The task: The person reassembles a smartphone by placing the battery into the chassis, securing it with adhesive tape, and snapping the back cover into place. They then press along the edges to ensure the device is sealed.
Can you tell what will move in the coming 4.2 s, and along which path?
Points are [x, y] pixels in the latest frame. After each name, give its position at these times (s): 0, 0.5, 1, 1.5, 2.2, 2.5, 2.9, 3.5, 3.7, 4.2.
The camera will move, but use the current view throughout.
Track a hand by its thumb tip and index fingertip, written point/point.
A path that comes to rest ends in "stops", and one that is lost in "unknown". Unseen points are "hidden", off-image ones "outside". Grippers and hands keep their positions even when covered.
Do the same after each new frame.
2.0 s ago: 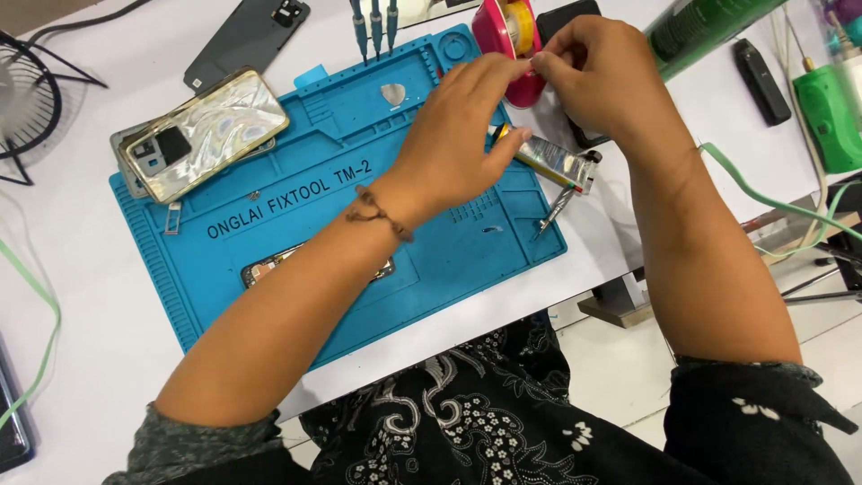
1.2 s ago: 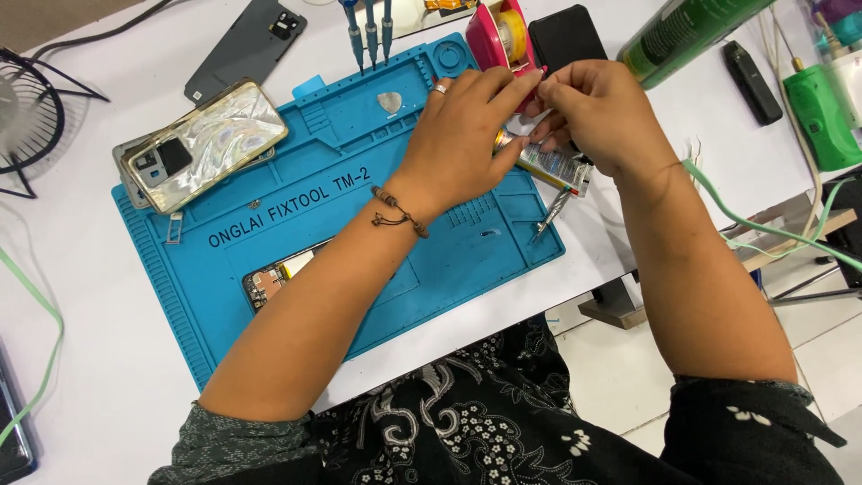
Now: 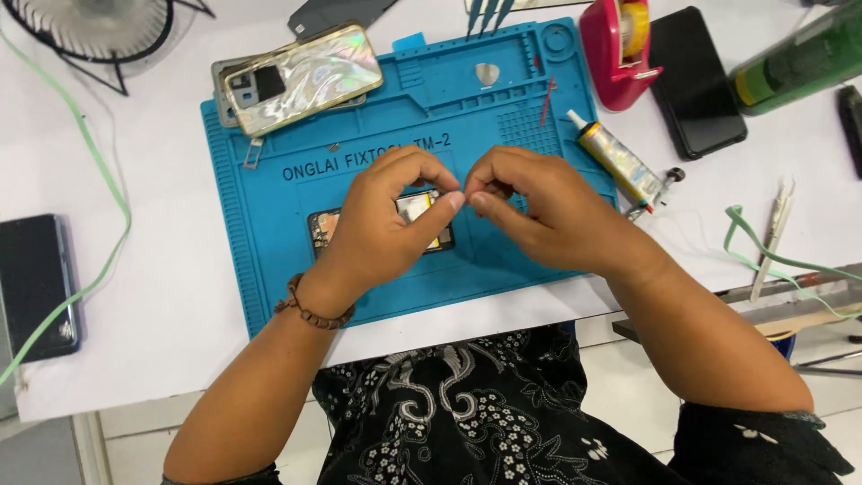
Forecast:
shiny gold-edged phone case: [302, 81] [302, 81] [302, 81] [302, 81] [302, 81] [302, 81] [302, 81] [318, 88] [321, 83] [185, 130]
small piece of clear tape: [463, 191] [416, 213] [431, 219] [437, 238] [437, 237] [436, 238] [426, 234] [446, 235] stops
left hand: [460, 194]/[457, 196] [401, 218]/[410, 216] [408, 233]/[422, 219] [425, 239]/[425, 250] [424, 236]/[418, 250] [418, 235]/[409, 235] [401, 240]/[392, 202] [302, 128]/[264, 66] [298, 123]/[269, 74] [194, 176]/[106, 102]
right hand: [475, 199]/[474, 207] [440, 218]/[425, 199] [444, 212]/[438, 216] [450, 237]/[445, 238] [448, 231]/[456, 244] [454, 232]/[463, 241] [444, 231]/[457, 228] [458, 223]/[451, 198] [471, 188]/[470, 162] [372, 115]/[357, 41]

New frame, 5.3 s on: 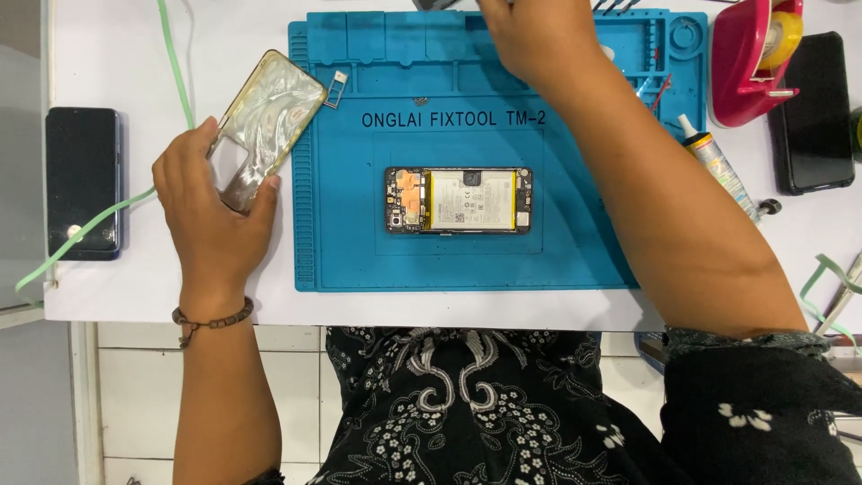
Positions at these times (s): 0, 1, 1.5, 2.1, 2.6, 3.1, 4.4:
black smartphone with exposed battery: [458, 201] [455, 199] [462, 199] [545, 123] [477, 215] [540, 178] [543, 179]
phone housing frame with black patch: [442, 4] [332, 200] [336, 216] [444, 226] [416, 235] [455, 225] [455, 216]
left hand: [271, 173]/[214, 125] [249, 206]/[235, 172] [245, 220]/[240, 185] [374, 226]/[374, 193] [387, 230]/[389, 194] [391, 231]/[390, 190] [443, 228]/[444, 215]
right hand: outside/[500, 12] [489, 239]/[486, 150] [496, 243]/[502, 176] [592, 173]/[563, 118] [524, 254]/[520, 223] [604, 182]/[528, 194] [610, 207]/[527, 185]

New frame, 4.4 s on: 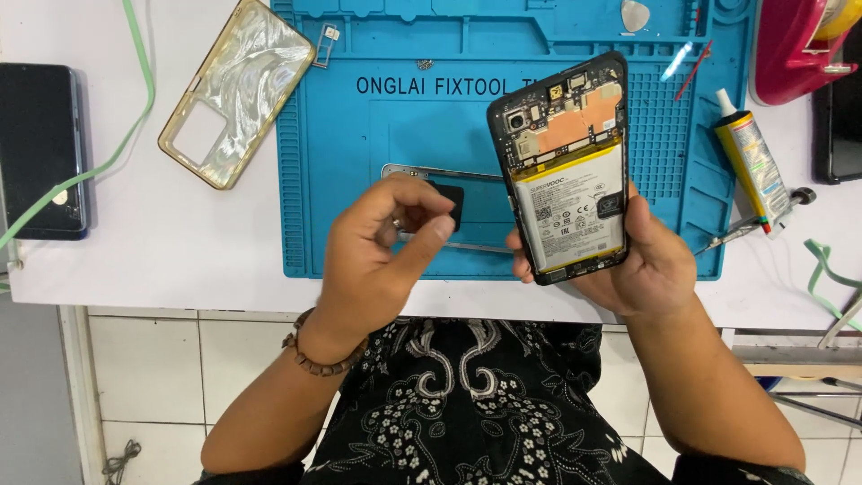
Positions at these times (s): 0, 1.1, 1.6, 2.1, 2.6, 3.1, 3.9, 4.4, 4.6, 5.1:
black smartphone with exposed battery: [563, 168] [536, 183] [524, 191] [472, 230] [473, 226] [471, 248] [476, 260] stops
phone housing frame with black patch: [461, 209] [461, 209] [460, 211] [456, 184] [461, 187] [470, 211] [478, 233] [478, 231] [478, 233] [477, 243]
left hand: [446, 222]/[447, 207] [486, 225]/[481, 230] [409, 260]/[397, 157] [416, 260]/[379, 152] [424, 269]/[375, 163] [414, 241]/[423, 218] [426, 237]/[453, 233] [428, 233]/[453, 227] [429, 233]/[455, 227] [432, 239]/[459, 238]
right hand: [638, 202]/[542, 172] [612, 218]/[536, 172] [601, 245]/[568, 209] [501, 281]/[504, 221] [502, 273]/[504, 218] [506, 260]/[492, 241] [507, 265]/[496, 262] [509, 269]/[494, 261] [506, 271]/[494, 263] [504, 279]/[494, 267]

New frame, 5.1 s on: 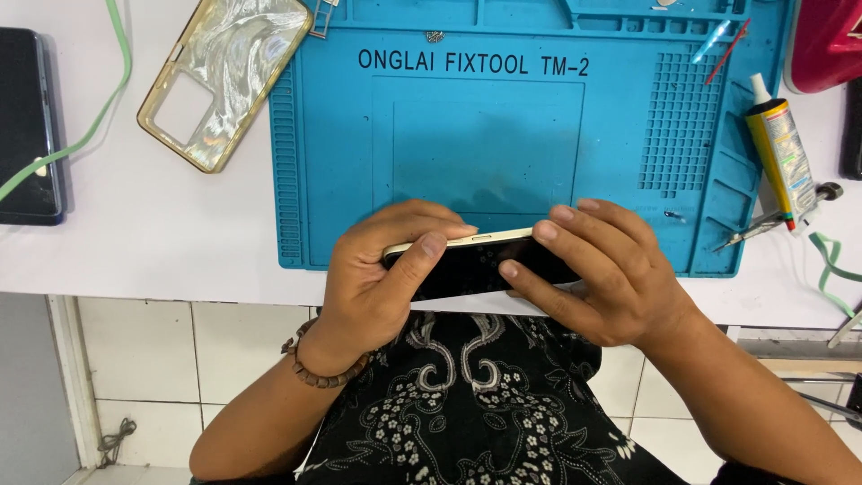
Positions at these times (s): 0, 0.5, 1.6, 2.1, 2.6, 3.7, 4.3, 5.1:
black smartphone with exposed battery: [485, 263] [486, 270] [485, 279] [506, 273] [532, 257] [513, 208] [518, 224] [470, 235]
phone housing frame with black patch: [488, 238] [486, 248] [486, 267] [508, 269] [536, 253] [525, 195] [525, 222] [474, 234]
left hand: [441, 236]/[470, 234] [442, 263]/[474, 240] [458, 284]/[459, 268] [459, 287]/[463, 266] [503, 251]/[509, 244] [456, 215]/[454, 191] [492, 232]/[501, 213] [451, 245]/[458, 224]
right hand: [515, 277]/[506, 266] [521, 276]/[509, 271] [520, 287]/[511, 285] [559, 271]/[546, 254] [531, 275]/[534, 234] [588, 214]/[563, 191] [569, 230]/[543, 203] [508, 224]/[493, 204]

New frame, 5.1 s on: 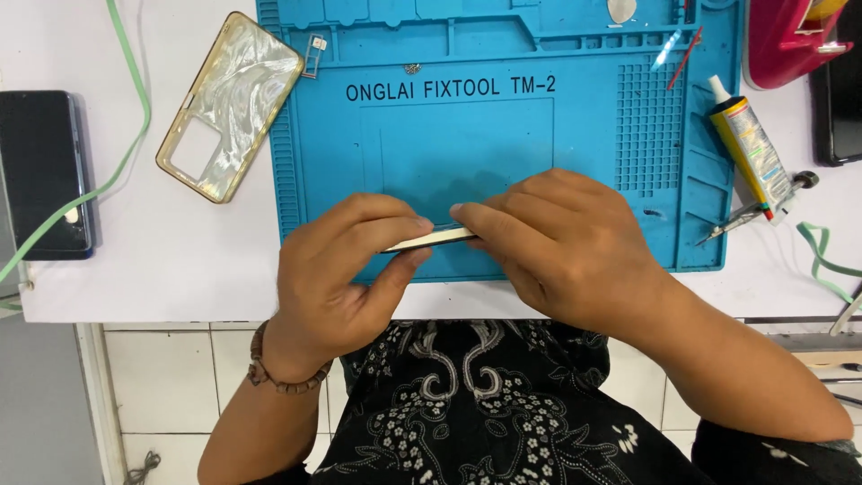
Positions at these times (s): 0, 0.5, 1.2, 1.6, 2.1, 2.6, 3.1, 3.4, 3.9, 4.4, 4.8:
black smartphone with exposed battery: [442, 238] [423, 247] [446, 238] [478, 231] [479, 229] [476, 261] [458, 239] [461, 240] [463, 120] [524, 81] [516, 62]
phone housing frame with black patch: [442, 236] [421, 245] [446, 237] [478, 230] [479, 227] [476, 258] [458, 237] [461, 238] [443, 49] [534, 28] outside
left hand: [425, 248]/[429, 228] [428, 264]/[420, 228] [434, 242]/[433, 234] [469, 245]/[461, 224] [456, 235]/[458, 225] [474, 268]/[479, 243] [427, 253]/[439, 227] [449, 248]/[447, 233] [402, 78]/[396, 41] [434, 79]/[436, 10] [453, 94]/[432, 11]
right hand: [477, 226]/[462, 210] [432, 242]/[432, 221] [448, 242]/[454, 222] [505, 233]/[507, 213] [539, 230]/[532, 207] [501, 259]/[485, 235] [513, 239]/[511, 220] [509, 231]/[503, 217] [519, 157]/[508, 140] [589, 90]/[571, 71] [586, 99]/[560, 82]

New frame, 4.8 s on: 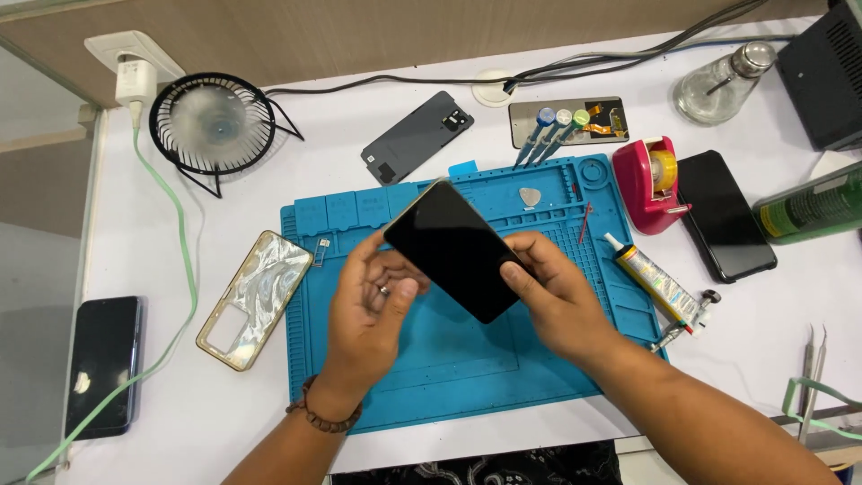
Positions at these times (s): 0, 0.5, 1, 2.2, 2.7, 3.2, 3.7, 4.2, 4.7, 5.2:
black smartphone with exposed battery: [454, 251] [460, 269] [466, 285] [463, 292] [464, 283] [473, 293] [482, 307] [372, 265] [395, 281] [438, 296]
phone housing frame with black patch: [418, 202] [445, 245] [466, 285] [463, 289] [464, 280] [473, 292] [476, 301] [328, 264] [364, 294] [415, 273]
left hand: [412, 278]/[394, 229] [409, 295]/[423, 280] [425, 303]/[445, 290] [433, 300]/[436, 285] [420, 292]/[425, 276] [412, 305]/[438, 303] [454, 330]/[492, 302] [343, 288]/[396, 222] [383, 313]/[411, 233] [414, 293]/[457, 265]
right hand: [509, 266]/[489, 257] [460, 313]/[448, 284] [490, 297]/[494, 251] [489, 290]/[486, 276] [497, 279]/[495, 268] [501, 288]/[500, 278] [469, 335]/[499, 262] [453, 354]/[452, 310] [444, 338]/[435, 278] [480, 292]/[496, 210]

